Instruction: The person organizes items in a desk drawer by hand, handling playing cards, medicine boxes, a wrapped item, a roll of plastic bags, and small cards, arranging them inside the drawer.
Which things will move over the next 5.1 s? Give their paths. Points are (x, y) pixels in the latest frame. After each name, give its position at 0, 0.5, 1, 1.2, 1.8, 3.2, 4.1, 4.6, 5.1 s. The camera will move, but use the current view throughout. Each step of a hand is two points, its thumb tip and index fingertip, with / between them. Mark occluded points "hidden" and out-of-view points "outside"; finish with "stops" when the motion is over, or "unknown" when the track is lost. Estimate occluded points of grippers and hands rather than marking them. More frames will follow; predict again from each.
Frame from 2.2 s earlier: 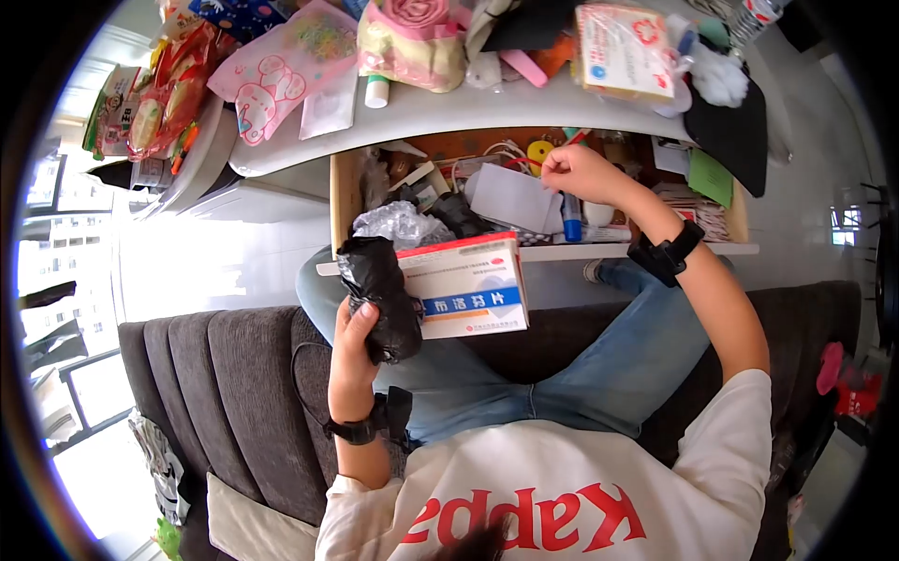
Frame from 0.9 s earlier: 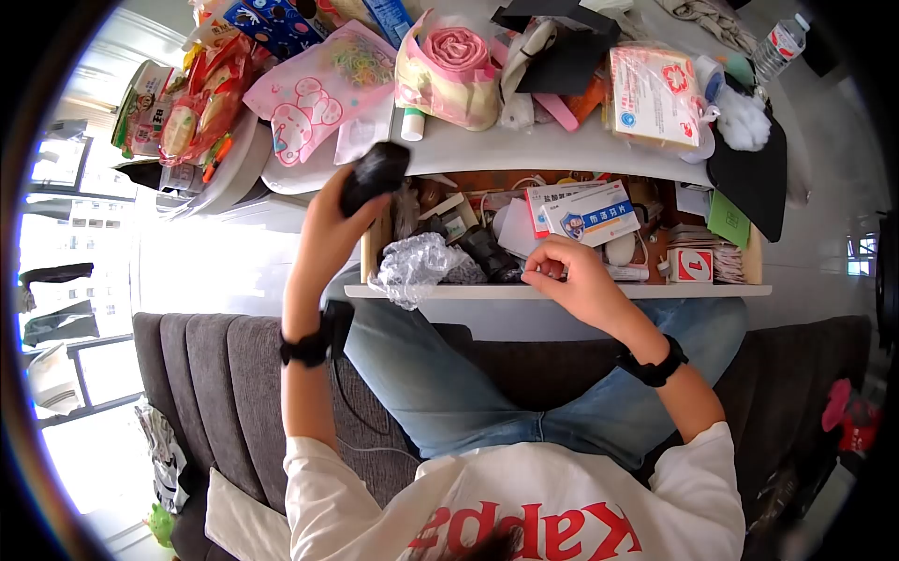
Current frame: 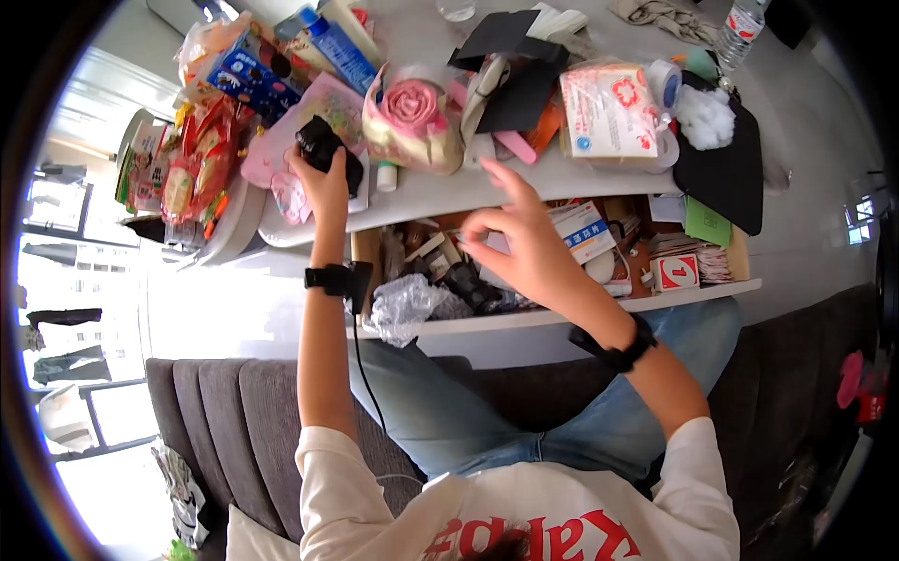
black plastic bag roll: (327, 151) (356, 162) (358, 155) (358, 153) (361, 144) stops
pink and yellow bag roll: (413, 123) (385, 117) (378, 145) (325, 193) (361, 322) (499, 385) (500, 376) (499, 387) (503, 388)
small blue rubber band: (459, 236) (432, 211) (404, 184) (465, 208) (436, 182) stops
left hand: (340, 148)/(300, 141) (378, 161)/(348, 119) (416, 159)/(354, 108) (339, 191)/(292, 168) (309, 326)/(332, 302) (474, 374)/(496, 343) (503, 400)/(493, 356) (545, 411)/(542, 373) (502, 363)/(527, 340)
right hand: (475, 248)/(483, 241) (392, 151)/(395, 142) (417, 184)/(418, 181) (479, 205)/(484, 202) (442, 185)/(440, 169) (607, 382)/(586, 393) (470, 469)/(462, 461) (528, 395)/(539, 346) (521, 398)/(524, 345)

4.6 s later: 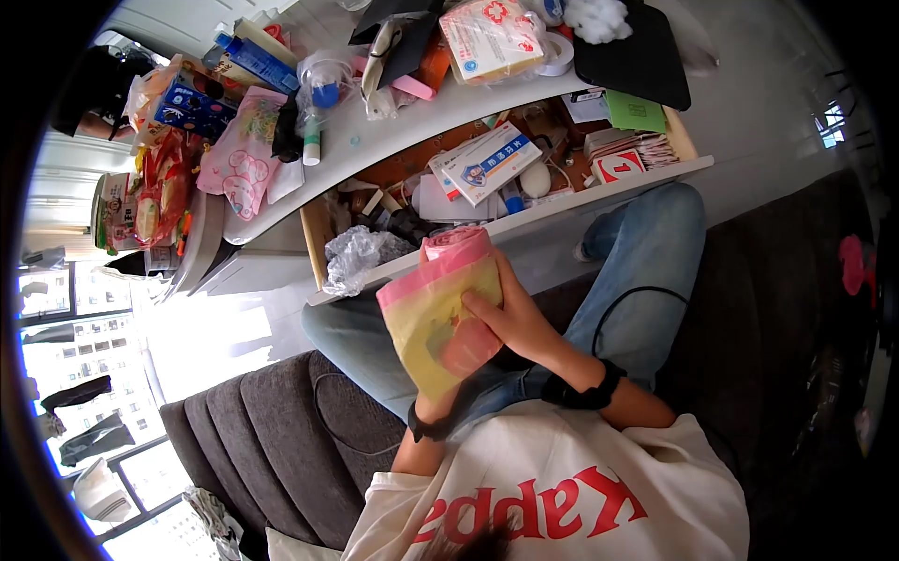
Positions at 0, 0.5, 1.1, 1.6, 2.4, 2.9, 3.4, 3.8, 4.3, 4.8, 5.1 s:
pink and yellow bag roll: (449, 309) (452, 308) (368, 255) (343, 272) (359, 295) (440, 332) (447, 338) (441, 377) (443, 363) (473, 369) (477, 352)
small blue rubber band: (354, 140) (354, 140) (354, 140) (353, 140) hidden hidden hidden (478, 288) (491, 321) (510, 283) (520, 264)
left hand: (496, 317)/(479, 276) (437, 275)/(462, 252) (342, 258)/(366, 230) (302, 277)/(342, 239) (321, 307)/(376, 249) (436, 361)/(442, 286) (442, 366)/(447, 296) (432, 423)/(464, 330) (420, 398)/(456, 321) (447, 397)/(473, 333) (462, 373)/(494, 303)
right hand: (463, 296)/(469, 250) (452, 296)/(452, 251) (363, 276)/(366, 197) (353, 158)/(349, 148) (393, 242)/(393, 249) (468, 281)/(465, 280) (475, 280)/(478, 277) (489, 256)/(494, 248) (549, 296)/(533, 284) (471, 313)/(478, 284) (518, 285)/(468, 261)

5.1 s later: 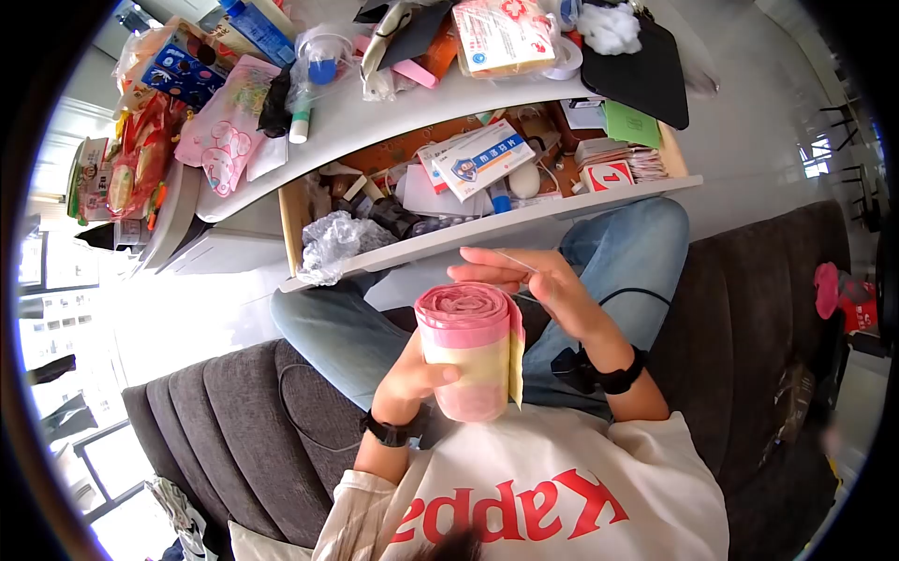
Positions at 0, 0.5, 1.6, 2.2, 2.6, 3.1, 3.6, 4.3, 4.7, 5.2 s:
white and blue medicine boxes: (479, 158) (479, 158) (479, 158) (479, 158) (479, 158) (479, 158) (479, 158) (479, 158) (479, 158) (503, 146)
pink and yellow bag roll: (468, 351) (475, 354) (492, 407) (527, 430) (440, 348) (459, 334) (436, 236) (379, 210) (386, 242) (526, 197)
small blue rubber band: (517, 262) hidden hidden hidden (476, 326) hidden hidden hidden hidden hidden
left hand: (455, 372)/(485, 301) (479, 374)/(485, 310) (511, 437)/(517, 397) (514, 462)/(527, 405) (444, 384)/(478, 339) (475, 361)/(474, 318) (384, 253)/(418, 212) (380, 216)/(367, 190) (375, 240)/(365, 205) (495, 145)/(501, 127)
right hand: (522, 284)/(465, 255) (511, 381)/(468, 257) (519, 405)/(508, 384) (511, 382)/(509, 400) (510, 340)/(501, 319) (556, 357)/(561, 348) (426, 289)/(437, 211) (407, 249)/(389, 172) (424, 275)/(395, 208) (558, 251)/(524, 170)

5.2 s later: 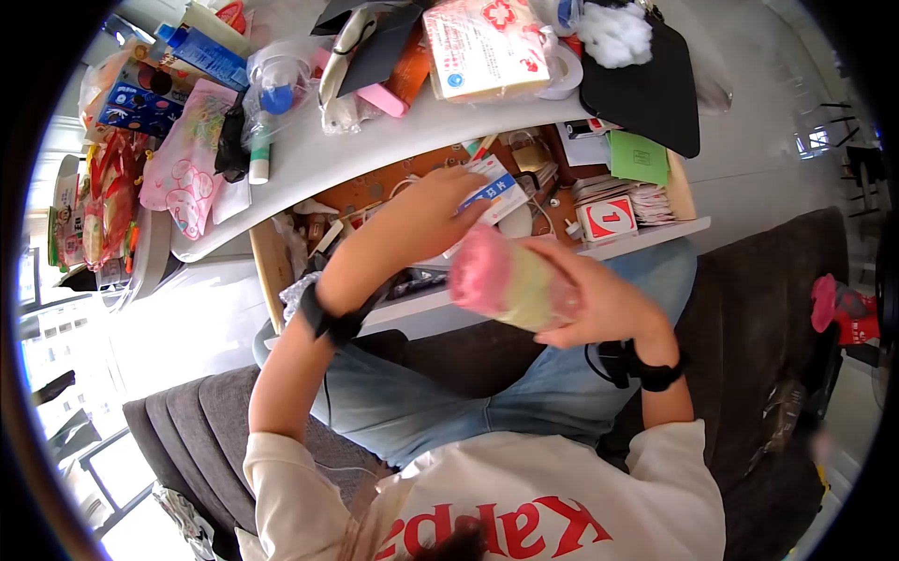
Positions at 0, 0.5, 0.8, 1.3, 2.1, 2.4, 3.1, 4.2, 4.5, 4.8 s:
white and blue medicine boxes: (492, 192) (452, 234) (438, 244) (415, 220) stops
pink and yellow bag roll: (514, 282) (641, 283) (636, 275) (633, 274) (628, 276) (635, 271) (624, 280) (616, 300) stops
green paper card: (638, 157) (638, 157) (638, 157) (638, 157) (638, 157) (638, 157) (638, 157) (650, 167) (660, 162) (658, 163)
small clear plastic tube: hidden (542, 174) (514, 181) (500, 175) stops
left hand: (481, 206)/(489, 180) (538, 182)/(542, 162) (504, 191)/(505, 179) (540, 217)/(549, 202) (512, 225)/(504, 223) (559, 227)/(568, 210) (522, 240)/(522, 217) (622, 188)/(636, 156) (641, 175)/(642, 157) (666, 180)/(645, 152)
right hand: (546, 344)/(514, 248) (657, 338)/(642, 258) (652, 330)/(637, 254) (648, 329)/(630, 253) (644, 327)/(623, 258) (639, 326)/(625, 264) (623, 330)/(611, 268) (620, 347)/(604, 285) (627, 350)/(612, 288) (632, 353)/(614, 283)

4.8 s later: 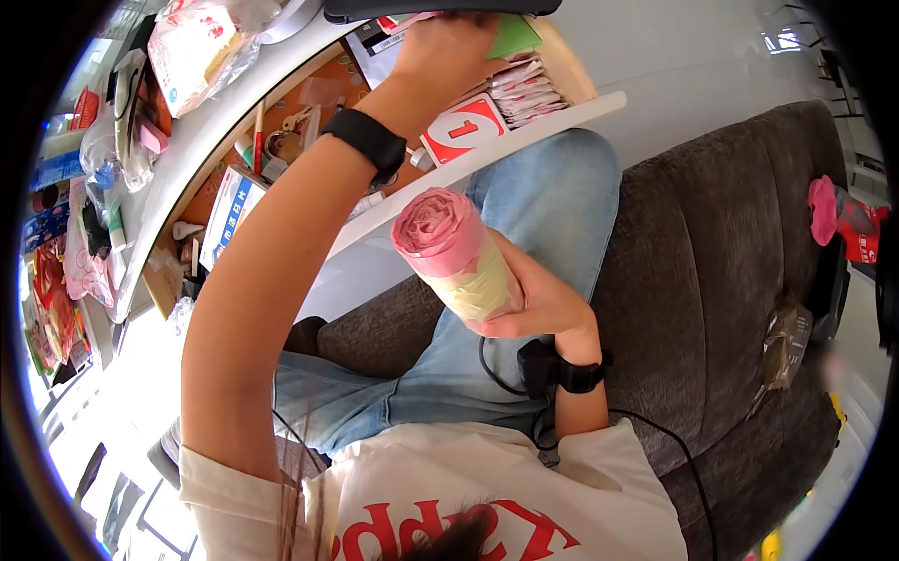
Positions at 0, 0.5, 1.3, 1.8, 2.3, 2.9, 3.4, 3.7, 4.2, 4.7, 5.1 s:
pink and yellow bag roll: (458, 261) (453, 261) (444, 261) (441, 265) (437, 263) (434, 264) (435, 261) (433, 261) (454, 252) (457, 265) (474, 287)
green paper card: (514, 35) (478, 38) (464, 91) (472, 89) (467, 90) (449, 97) (448, 97) (449, 105) stops
left hand: (526, 53)/(485, 27) (436, 63)/(435, 48) (433, 109)/(440, 86) (417, 128)/(455, 90) (413, 128)/(451, 87) (417, 101)/(433, 85) (396, 121)/(398, 105) (404, 133)/(425, 100) (366, 133)/(366, 131) (376, 176)/(385, 174) (369, 207)/(388, 194)
right hand: (483, 336)/(452, 228) (478, 331)/(448, 231) (469, 330)/(440, 234) (469, 336)/(437, 235) (464, 333)/(437, 236) (454, 331)/(432, 233) (459, 327)/(436, 235) (456, 328)/(432, 234) (467, 320)/(447, 233) (475, 325)/(453, 249) (492, 351)/(461, 267)

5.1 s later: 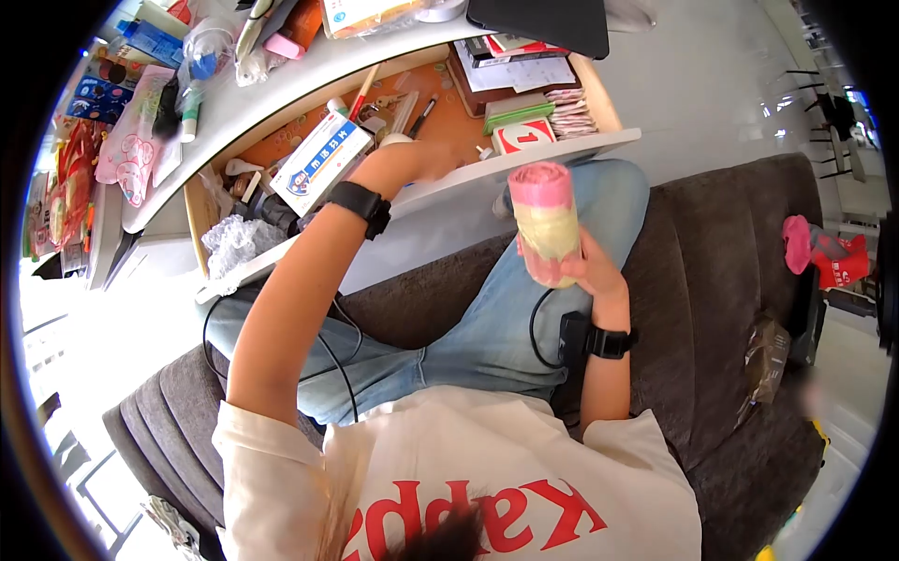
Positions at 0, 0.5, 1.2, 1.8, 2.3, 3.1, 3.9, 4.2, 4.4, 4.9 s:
pink and yellow bag roll: (546, 223) (548, 218) (536, 216) (531, 217) (529, 216) (530, 213) (528, 212) (527, 213) (523, 215) (520, 217)
left hand: (457, 167)/(466, 167) (522, 70)/(475, 41) (516, 49)/(482, 41) (517, 57)/(488, 40) (514, 58)/(482, 39) (514, 51)/(476, 33) (501, 56)/(489, 42) (501, 51)/(491, 45) (503, 50)/(496, 43) (526, 55)/(504, 46)
right hand: (562, 267)/(531, 216) (562, 265)/(530, 215) (556, 265)/(526, 205) (554, 266)/(522, 203) (551, 265)/(521, 203) (548, 258)/(518, 203) (549, 261)/(519, 199) (548, 259)/(517, 198) (544, 262)/(513, 202) (539, 262)/(513, 207)

